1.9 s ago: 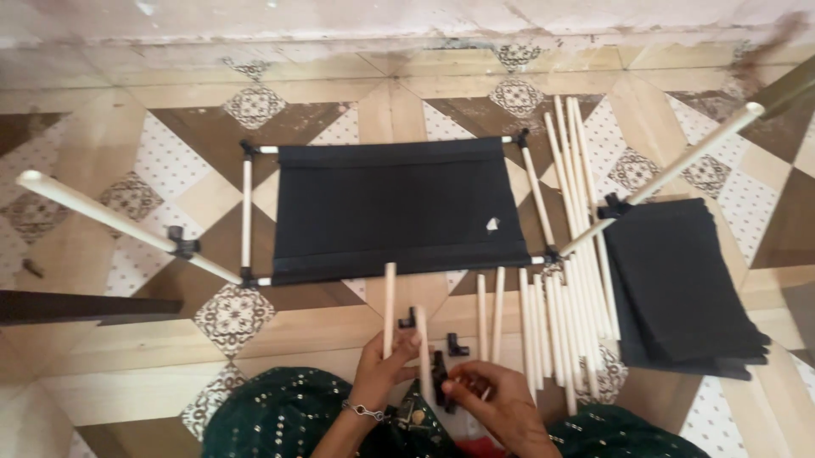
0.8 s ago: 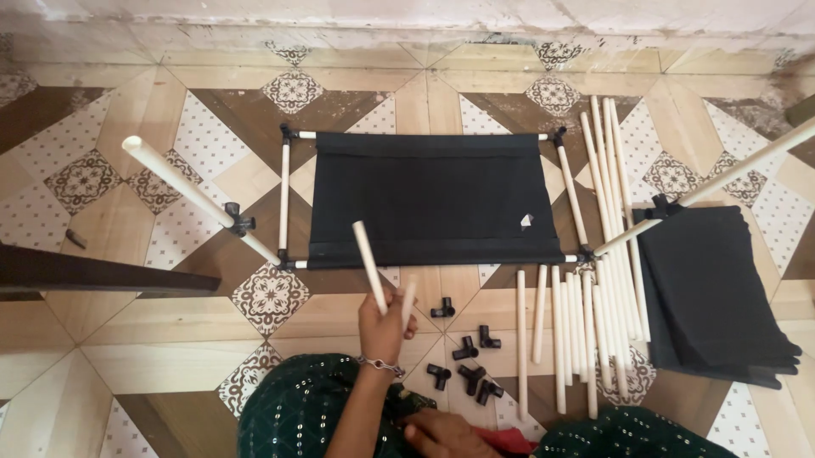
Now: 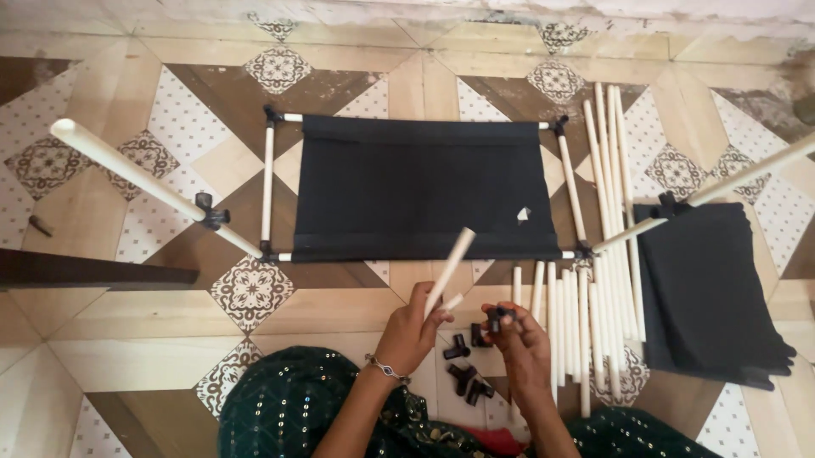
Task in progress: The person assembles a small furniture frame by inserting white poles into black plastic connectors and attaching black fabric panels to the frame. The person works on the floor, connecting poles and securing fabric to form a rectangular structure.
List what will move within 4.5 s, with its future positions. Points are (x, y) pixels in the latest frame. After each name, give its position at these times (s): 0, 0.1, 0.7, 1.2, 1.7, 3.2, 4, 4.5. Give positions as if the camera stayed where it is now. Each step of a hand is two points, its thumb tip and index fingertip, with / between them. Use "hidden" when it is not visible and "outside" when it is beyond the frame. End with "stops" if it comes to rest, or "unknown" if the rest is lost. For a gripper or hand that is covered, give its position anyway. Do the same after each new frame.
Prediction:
medium white pole: (447, 274) (466, 294) (474, 313) (457, 305) (401, 268) (503, 304) (521, 260) (564, 174)
short white pole: (450, 304) (460, 317) (465, 327) (460, 335) (461, 334) hidden hidden (496, 267)
black plastic connector: (498, 318) (506, 319) (491, 323) (485, 332) (521, 320) hidden hidden (516, 240)
left hand: (447, 310)/(438, 297) (457, 321)/(452, 308) (468, 331)/(464, 321) (464, 337)/(455, 325) (427, 293)/(432, 291) (486, 314)/(494, 294) (517, 279)/(517, 255) (476, 215)/(462, 188)
right hand: (505, 318)/(495, 308) (512, 318)/(501, 303) (499, 322)/(488, 311) (489, 328)/(481, 322) (527, 318)/(518, 302) (473, 315)/(470, 308) (476, 312)/(506, 273) (490, 268)/(482, 255)

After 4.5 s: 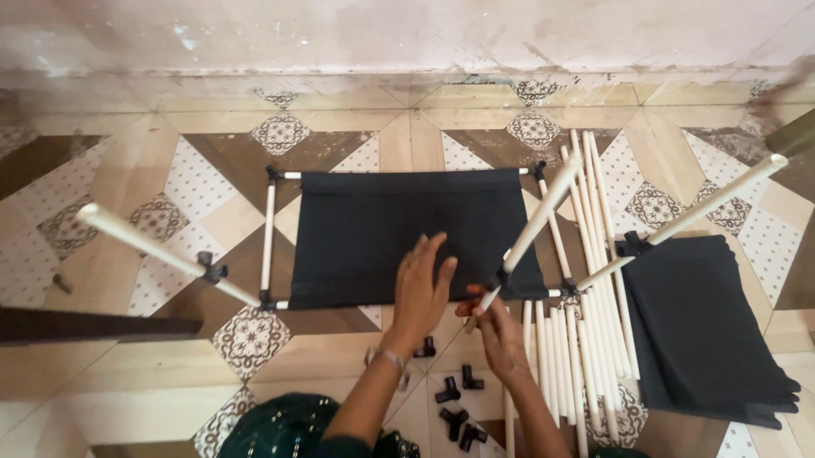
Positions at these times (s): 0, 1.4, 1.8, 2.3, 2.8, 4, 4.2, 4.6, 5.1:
medium white pole: (541, 214) (632, 40) (635, 43) (632, 43) (632, 41) (632, 47) (627, 50) (643, 41) (619, 52)
short white pole: (484, 305) (570, 127) (568, 133) (568, 134) (567, 133) (566, 135) stops
black plastic connector: (500, 279) (590, 96) (590, 102) stops
left hand: (458, 258)/(445, 233) (478, 230)/(461, 201) unknown
right hand: (478, 307)/(471, 295) (559, 139)/(553, 131) (558, 147)/(552, 144) (558, 148)/(552, 145) (557, 144)/(553, 141) (554, 148)/(550, 143) (555, 150)/(552, 140) (563, 146)/(555, 152) (541, 319)/(539, 310)

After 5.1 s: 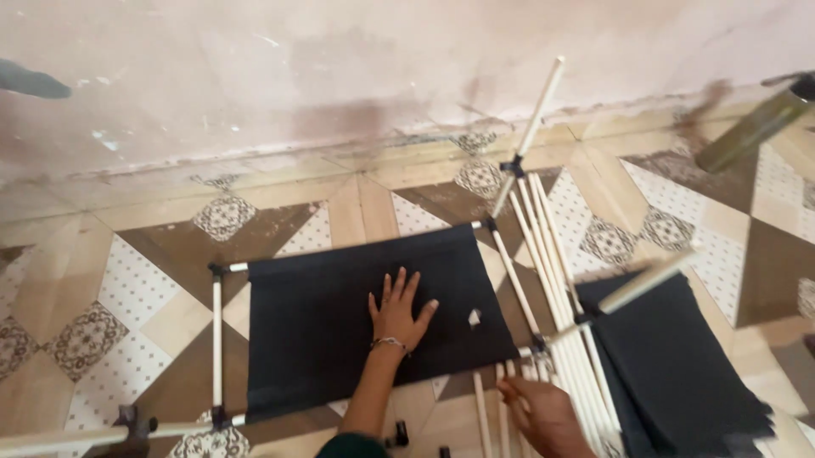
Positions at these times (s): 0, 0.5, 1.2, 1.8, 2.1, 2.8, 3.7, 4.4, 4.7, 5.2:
medium white pole: hidden hidden hidden (523, 450) outside outside outside (343, 450) outside (440, 446)
short white pole: hidden hidden hidden outside outside (388, 452) outside (437, 454) hidden hidden
black plastic connector: (397, 436) (397, 436) (397, 436) (397, 436) (397, 436) (462, 431) (466, 423) (472, 428) (460, 436) hidden
left hand: (433, 306)/(415, 277) outside outside outside (411, 457)/outside outside/(414, 452) outside (365, 438)/outside outside (473, 442)/outside
right hand: (507, 390)/(504, 379) (555, 451)/(561, 448) (523, 454)/(543, 456) outside outside (455, 448)/(451, 429) (457, 437)/(453, 417) (467, 435)/(455, 415) (459, 445)/(451, 409) outside/(435, 436)

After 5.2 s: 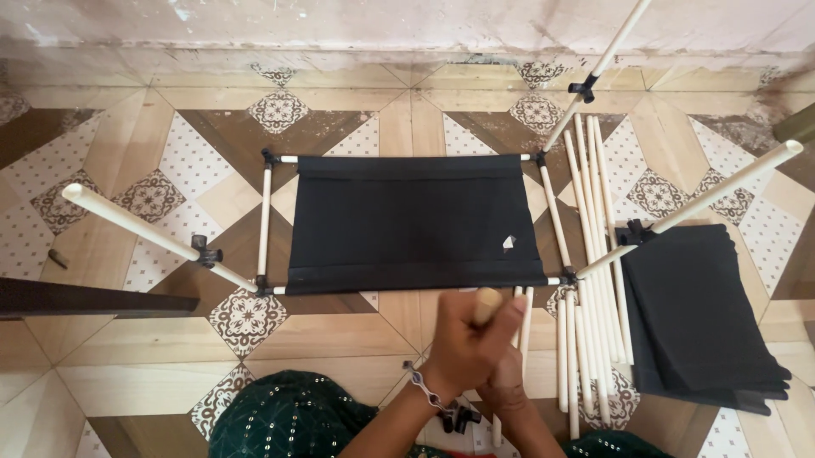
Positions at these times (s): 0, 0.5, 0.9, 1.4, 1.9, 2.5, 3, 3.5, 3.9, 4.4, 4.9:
medium white pole: (485, 307) (533, 344) (509, 302) (535, 271) (508, 148) (234, 5) (196, 6) (201, 9) (201, 5) (189, 4) (192, 1)
short white pole: hidden hidden hidden (462, 322) (429, 246) (259, 106) (253, 119) stops
black plastic connector: hidden hidden hidden (488, 306) (473, 225) (266, 72) (246, 83) (248, 91) (248, 88) stops
left hand: (518, 305)/(494, 345) (555, 324)/(531, 356) (525, 293)/(504, 318) (436, 331)/(426, 304) (328, 211)/(278, 183) (340, 245)/(295, 211) stops
right hand: (463, 349)/(467, 323) (498, 346)/(474, 319) (450, 334)/(450, 312) (450, 335)/(445, 326) (420, 260)/(412, 241) (260, 101)/(254, 115) (259, 128)/(250, 131) (260, 135)/(247, 129) stops

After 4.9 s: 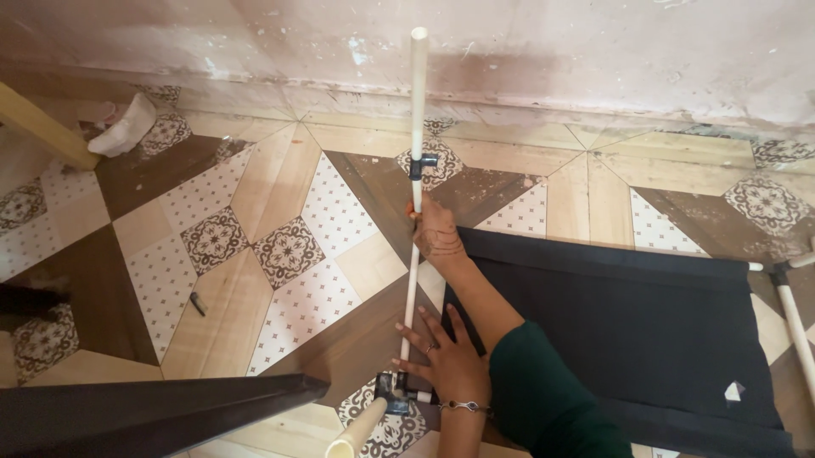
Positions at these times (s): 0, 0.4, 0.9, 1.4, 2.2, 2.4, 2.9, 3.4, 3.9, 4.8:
medium white pole: (418, 93) (419, 92) (422, 97) (415, 119) stops
black fabric panel: outside outside outside outside outside outside outside outside outside (579, 337)
left hand: (490, 354)/(446, 307) (473, 348)/(446, 306) (478, 347)/(445, 305) (552, 364)/(536, 328) outside outside outside outside outside (507, 415)/(500, 385)
right hand: (422, 213)/(412, 204) (423, 213)/(413, 205) (423, 222)/(418, 205) outside outside outside outside outside outside (681, 394)/(696, 391)

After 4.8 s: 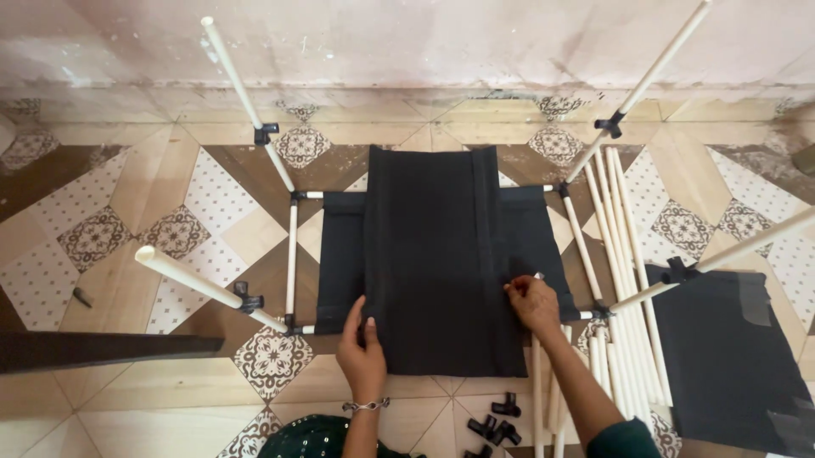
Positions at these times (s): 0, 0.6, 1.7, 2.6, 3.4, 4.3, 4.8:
black fabric panel: (439, 261) (457, 260) (448, 259) stops
long white pole: hidden (652, 315) outside (386, 350) (380, 451) (365, 441) (369, 441)
left hand: (370, 317)/(362, 296) (401, 336)/(405, 330) (415, 342)/(422, 340) outside/(356, 441) (371, 452)/(371, 425) (359, 455)/(360, 427) outside/(367, 430)
right hand: (509, 283)/(521, 280) (646, 370)/(650, 365) (791, 399)/(749, 385) (447, 419)/(450, 426) (391, 384)/(377, 400) (390, 360)/(393, 353) (395, 359)/(400, 352)

